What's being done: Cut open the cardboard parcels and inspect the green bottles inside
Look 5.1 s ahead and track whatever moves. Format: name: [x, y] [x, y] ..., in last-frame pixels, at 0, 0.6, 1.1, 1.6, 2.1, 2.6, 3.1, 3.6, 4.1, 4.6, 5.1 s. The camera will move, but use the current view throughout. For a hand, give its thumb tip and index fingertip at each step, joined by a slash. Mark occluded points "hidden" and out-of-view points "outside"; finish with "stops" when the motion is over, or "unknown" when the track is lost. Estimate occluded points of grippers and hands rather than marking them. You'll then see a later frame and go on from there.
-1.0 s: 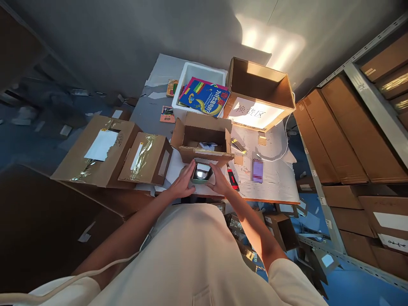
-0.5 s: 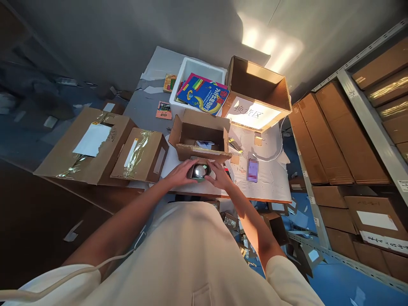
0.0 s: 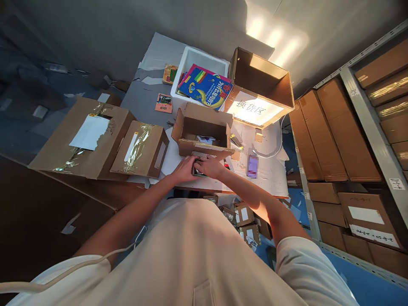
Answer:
light green bottle with silver lid: [200, 168] [204, 170] [225, 136] [227, 130] [226, 132] [236, 143] [240, 147] [243, 145] [249, 153] [239, 166] [219, 171]
green product box with white top: [198, 169] [203, 172] [198, 169] [191, 174] [176, 166] [176, 166] [176, 166] [176, 166] [180, 168] [180, 171] [199, 165]
left hand: [200, 178]/[200, 160] [202, 181]/[204, 166] [203, 177]/[191, 148] [208, 153]/[212, 149] [214, 156]/[207, 142] [217, 161]/[219, 155] [218, 165]/[223, 161] [221, 162]/[226, 161] [191, 167]/[178, 163] [187, 171]/[176, 164] [205, 179]/[198, 163]
right hand: [201, 168]/[197, 167] [210, 175]/[206, 170] [239, 123]/[242, 114] [260, 110]/[247, 103] [250, 115]/[246, 107] [259, 123]/[255, 119] [266, 129]/[256, 123] [270, 130]/[261, 124] [268, 150]/[271, 142] [260, 169]/[267, 162] [233, 181]/[244, 177]

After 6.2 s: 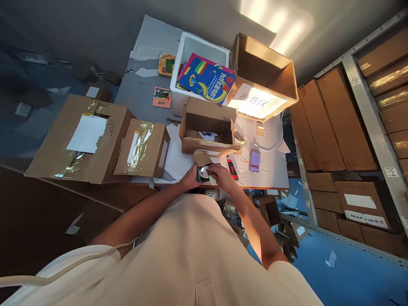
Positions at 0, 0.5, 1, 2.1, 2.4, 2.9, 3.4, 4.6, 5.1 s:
left hand: [207, 182]/[202, 167] [208, 182]/[198, 159] [212, 182]/[199, 158] [209, 176]/[212, 174] [210, 176]/[209, 176] [210, 176]/[207, 165] [205, 186]/[200, 164] [203, 185]/[203, 163] [196, 145]/[199, 133]
right hand: [213, 177]/[204, 174] [214, 169]/[215, 161] [213, 172]/[205, 171] [218, 168]/[213, 161] [218, 169]/[212, 165] [217, 170]/[217, 159] [207, 169]/[211, 153] [205, 184]/[202, 173] [204, 181]/[202, 172]

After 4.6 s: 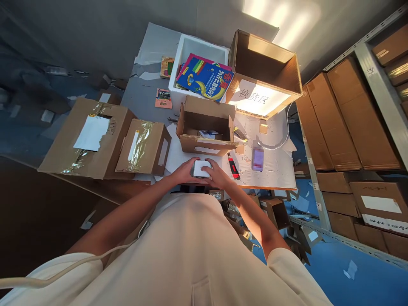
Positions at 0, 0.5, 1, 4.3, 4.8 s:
green product box with white top: [202, 169] [202, 169] [286, 132] hidden hidden
opened cardboard shipping box: [207, 128] [207, 127] [206, 127] [200, 154] [213, 152]
left hand: [201, 183]/[201, 161] [193, 143]/[196, 130] [195, 140]/[194, 133] unknown
right hand: [203, 181]/[200, 171] [203, 179]/[200, 170] [302, 146]/[325, 130] [212, 183]/[225, 168] [229, 207]/[247, 190]

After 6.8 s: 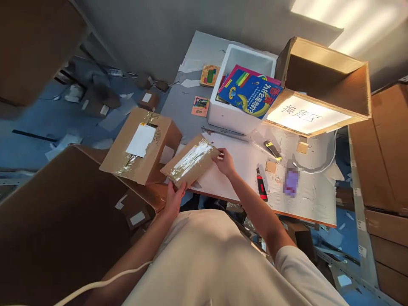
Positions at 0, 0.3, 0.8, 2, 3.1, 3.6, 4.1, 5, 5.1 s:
small taped cardboard parcel: [191, 162] [227, 173] [231, 173] [227, 167] [230, 168] [228, 179] [225, 174] [229, 174] [229, 170]
left hand: [185, 180]/[178, 174] [209, 178]/[207, 165] [212, 187]/[209, 176] [204, 183]/[205, 173] [205, 168]/[206, 165] [208, 170]/[205, 174] [201, 172]/[203, 169] [208, 165]/[207, 169] [210, 162]/[208, 167]
right hand: [213, 156]/[215, 151] [244, 192]/[250, 189] [242, 194]/[248, 185] [243, 193]/[244, 180] [254, 181]/[249, 179] [251, 183]/[249, 189] unknown

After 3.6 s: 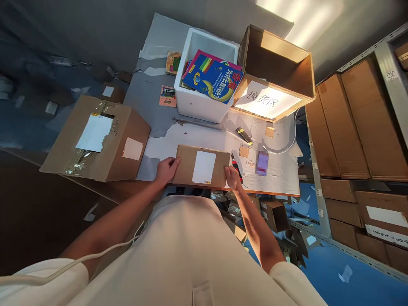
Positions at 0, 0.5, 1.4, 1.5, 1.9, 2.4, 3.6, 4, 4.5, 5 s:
small taped cardboard parcel: [202, 167] [200, 164] [202, 162] [202, 158] [202, 157] [203, 157] [202, 156] [203, 155] [204, 157] [207, 157]
red and black utility knife: [237, 167] [237, 167] [237, 167] [237, 167] [236, 164] [237, 150] [196, 148] [229, 156] [256, 164] [252, 163]
left hand: [180, 161]/[179, 166] [174, 164]/[177, 161] [180, 156]/[180, 161] [181, 152]/[181, 159] [179, 154]/[179, 159] [189, 173]/[194, 165] [188, 170]/[193, 163] [189, 169]/[193, 163] [190, 170]/[194, 163] [207, 172]/[203, 149]

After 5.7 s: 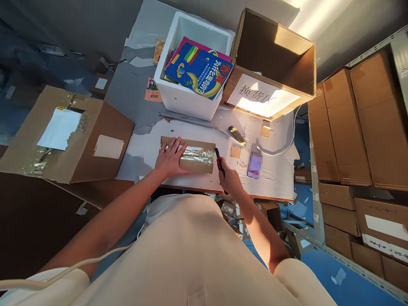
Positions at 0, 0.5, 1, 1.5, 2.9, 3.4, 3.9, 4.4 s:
small taped cardboard parcel: [187, 156] [187, 155] [186, 155] [185, 156] [186, 147] [180, 147] stops
red and black utility knife: [220, 164] [219, 165] [216, 168] [220, 180] [208, 174] [218, 145] [213, 164] [210, 159]
right hand: [222, 173]/[222, 158] [221, 174]/[220, 159] [219, 178]/[218, 164] [217, 184]/[221, 174] [210, 172]/[208, 168] [216, 145]/[216, 143] [213, 169]/[216, 155] [211, 163]/[210, 151]

